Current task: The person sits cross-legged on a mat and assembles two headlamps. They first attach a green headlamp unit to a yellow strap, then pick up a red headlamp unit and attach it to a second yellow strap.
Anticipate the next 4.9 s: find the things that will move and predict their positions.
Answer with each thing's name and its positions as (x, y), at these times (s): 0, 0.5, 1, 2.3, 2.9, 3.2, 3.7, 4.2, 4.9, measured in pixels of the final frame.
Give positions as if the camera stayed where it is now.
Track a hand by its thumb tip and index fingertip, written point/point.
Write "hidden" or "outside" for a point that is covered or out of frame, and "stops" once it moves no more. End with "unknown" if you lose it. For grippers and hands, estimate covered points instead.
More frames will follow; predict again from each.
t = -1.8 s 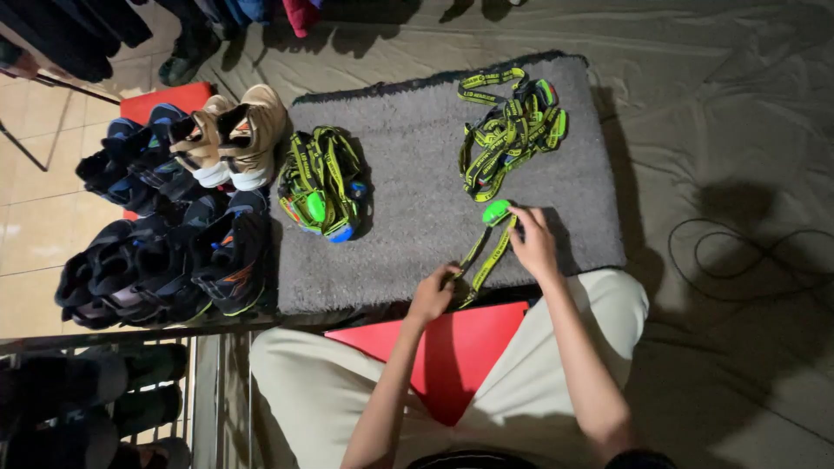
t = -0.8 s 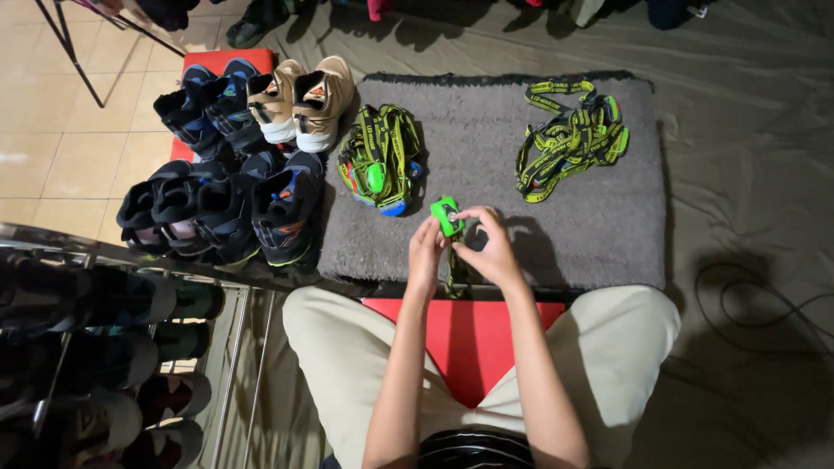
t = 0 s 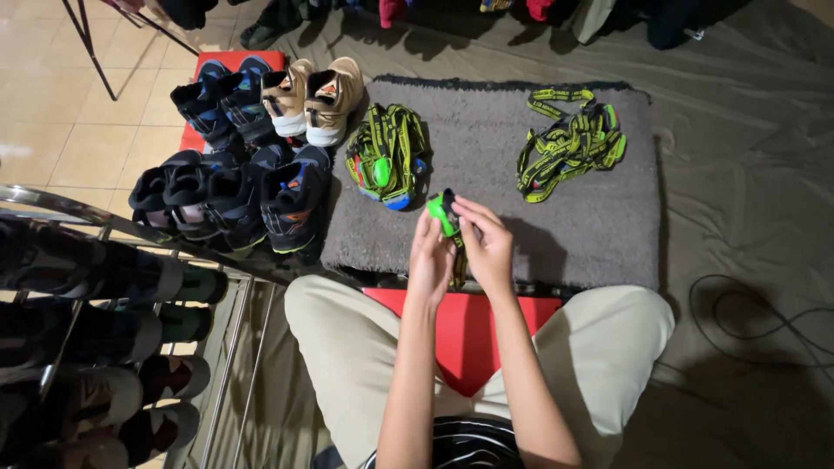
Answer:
green headlamp with yellow strap: (442, 214) (422, 212) (445, 223) (431, 208) (441, 238) (437, 229) (393, 220) (403, 222) (415, 222)
small dark wiping cloth: (452, 208) (430, 217) (459, 217) (452, 223) (449, 238) (452, 227) (425, 242) (446, 241) (441, 253)
left hand: (437, 220)/(436, 202) (419, 220)/(409, 204) (447, 234)/(437, 201) (431, 221)/(416, 208) (440, 240)/(432, 216) (424, 233)/(419, 208) (376, 227)/(376, 206) (387, 231)/(386, 211) (407, 232)/(396, 222)
right hand: (460, 219)/(452, 207) (441, 226)/(425, 214) (470, 214)/(455, 196) (445, 220)/(442, 211) (450, 215)/(450, 211) (456, 214)/(450, 209) (409, 236)/(412, 216) (443, 224)/(434, 215) (426, 231)/(423, 207)

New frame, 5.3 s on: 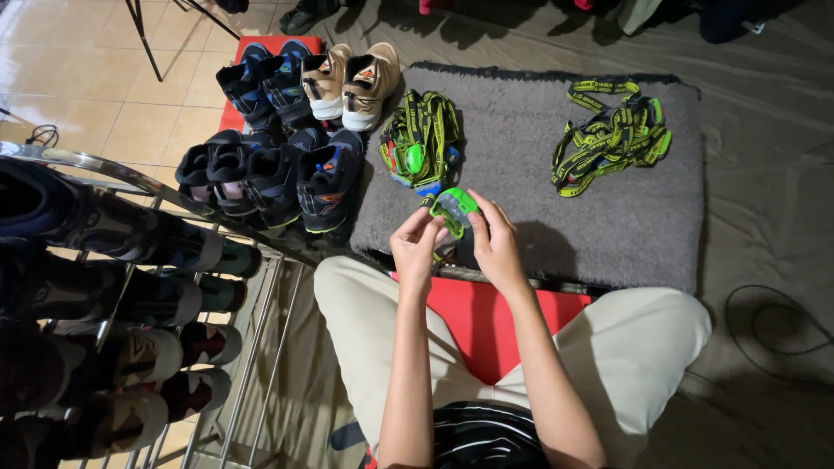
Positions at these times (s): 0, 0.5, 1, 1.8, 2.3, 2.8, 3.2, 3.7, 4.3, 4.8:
green headlamp with yellow strap: (453, 208) (451, 209) (447, 212) (431, 206) (438, 212) (421, 205) (444, 208) (448, 208) (438, 203) (433, 204)
small dark wiping cloth: (469, 248) (476, 257) (480, 236) (448, 222) (459, 213) (451, 226) (454, 221) (437, 212) (459, 233) (475, 250)
left hand: (441, 219)/(433, 207) (437, 217)/(434, 211) (434, 220)/(429, 215) (423, 212)/(413, 208) (444, 220)/(432, 211) (405, 211)/(403, 211) (434, 221)/(431, 212) (433, 217)/(428, 213) (421, 215)/(421, 211) (409, 216)/(415, 214)
right hand: (472, 213)/(468, 190) (469, 212)/(473, 199) (499, 238)/(510, 211) (448, 235)/(437, 229) (454, 221)/(446, 208) (455, 231)/(451, 227) (445, 225)/(441, 218) (440, 231)/(433, 209) (448, 229)/(447, 224) (465, 226)/(484, 235)

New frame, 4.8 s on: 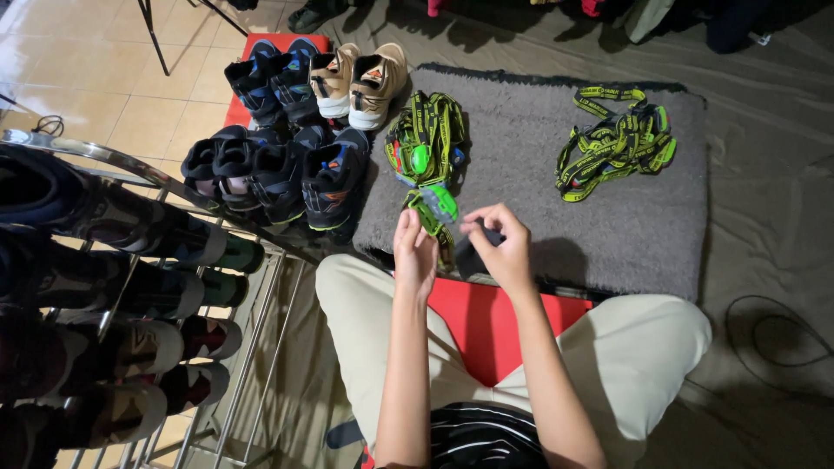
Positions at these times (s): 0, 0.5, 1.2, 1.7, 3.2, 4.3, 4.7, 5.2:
green headlamp with yellow strap: (435, 205) (450, 213) (451, 214) (454, 219) (452, 217) (457, 222) stops
left hand: (412, 216)/(417, 213) (432, 215)/(433, 202) (433, 217)/(425, 199) (445, 222)/(440, 212) (443, 198)/(423, 187) (445, 222)/(442, 206) (446, 225)/(440, 214) (449, 219)/(440, 206)
right hand: (468, 226)/(486, 236) (450, 228)/(459, 199) (457, 231)/(465, 201) (454, 234)/(462, 207) stops

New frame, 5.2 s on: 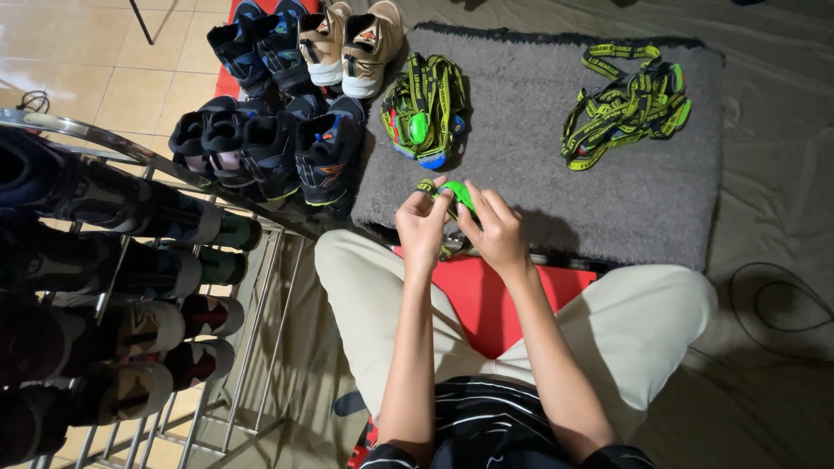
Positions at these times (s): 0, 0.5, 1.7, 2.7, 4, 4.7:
small dark wiping cloth: (477, 219) (488, 215) (504, 224) (443, 202) (447, 202) (469, 234)
left hand: (450, 192)/(442, 178) (438, 197)/(438, 168) (418, 186)/(428, 158) (413, 180)/(438, 162) (424, 187)/(436, 166) (414, 190)/(411, 172)
right hand: (459, 203)/(462, 184) (457, 203)/(464, 177) (509, 209)/(517, 179) (452, 215)/(434, 198) (462, 215)/(446, 193) (466, 227)/(453, 226)

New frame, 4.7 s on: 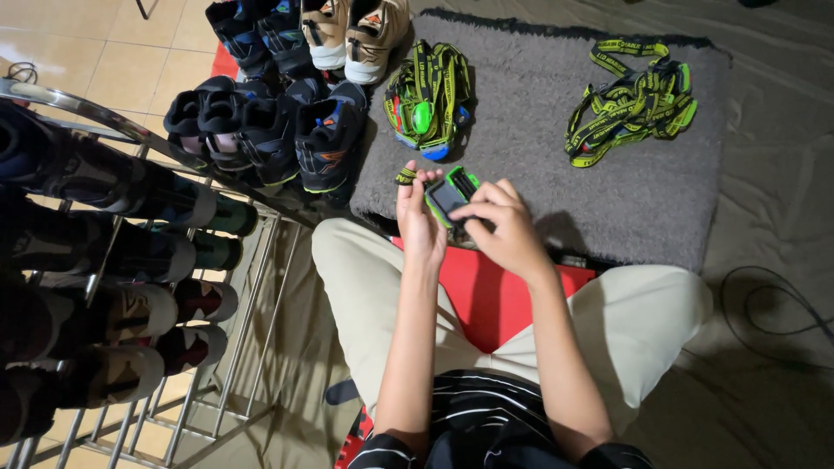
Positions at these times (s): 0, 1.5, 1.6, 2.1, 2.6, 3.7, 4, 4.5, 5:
green headlamp with yellow strap: (452, 194) (464, 180) (467, 180) (461, 184) (460, 187) (467, 193) (459, 184) (473, 195) (472, 189)
small dark wiping cloth: (472, 227) (483, 191) (481, 183) (512, 181) (485, 182) (499, 191) (509, 201) (494, 168) (507, 176)
left hand: (417, 180)/(414, 161) (442, 160)/(449, 144) (446, 169)/(457, 152) (429, 173)/(446, 157) (434, 174)/(447, 155) (443, 180)/(463, 161) (425, 174)/(444, 156) (457, 184)/(467, 164) (440, 175)/(456, 158)
right hand: (469, 220)/(456, 218) (478, 191)/(471, 180) (481, 188)/(473, 177) (518, 177)/(502, 175) (480, 186)/(474, 177) (488, 185)/(488, 178) (495, 195)/(495, 191) (496, 174)/(492, 166) (502, 174)/(497, 179)

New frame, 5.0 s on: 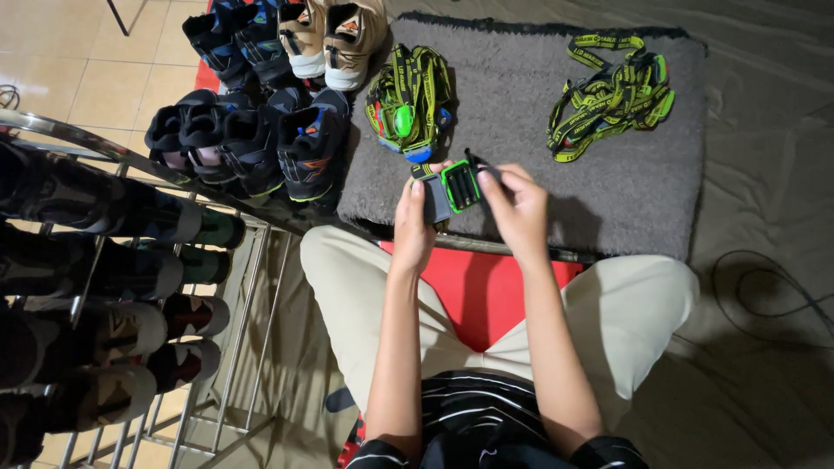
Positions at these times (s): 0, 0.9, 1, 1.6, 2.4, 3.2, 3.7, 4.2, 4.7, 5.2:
green headlamp with yellow strap: (452, 190) (451, 181) (452, 179) (442, 182) (451, 178) (439, 189) (448, 185) (425, 181) (421, 180) (479, 233)
small dark wiping cloth: (486, 176) (488, 222) (486, 223) (487, 206) (489, 205) (459, 196) (465, 183) (460, 198) (484, 197) hidden
left hand: (419, 178)/(435, 160) (414, 176)/(421, 157) (414, 174)/(419, 156) (422, 180)/(422, 160) (429, 179)/(434, 158) (427, 176)/(438, 158) (436, 180)/(450, 160) (410, 188)/(413, 177) (399, 184)/(412, 177) (503, 232)/(500, 214)
right hand: (481, 174)/(477, 179) (481, 177)/(475, 174) (483, 179)/(478, 171) (450, 208)/(462, 171) (452, 206)/(463, 162) (443, 191)/(438, 178) (468, 186)/(468, 154) (463, 184)/(462, 170) (478, 185)/(464, 174) (475, 226)/(473, 213)

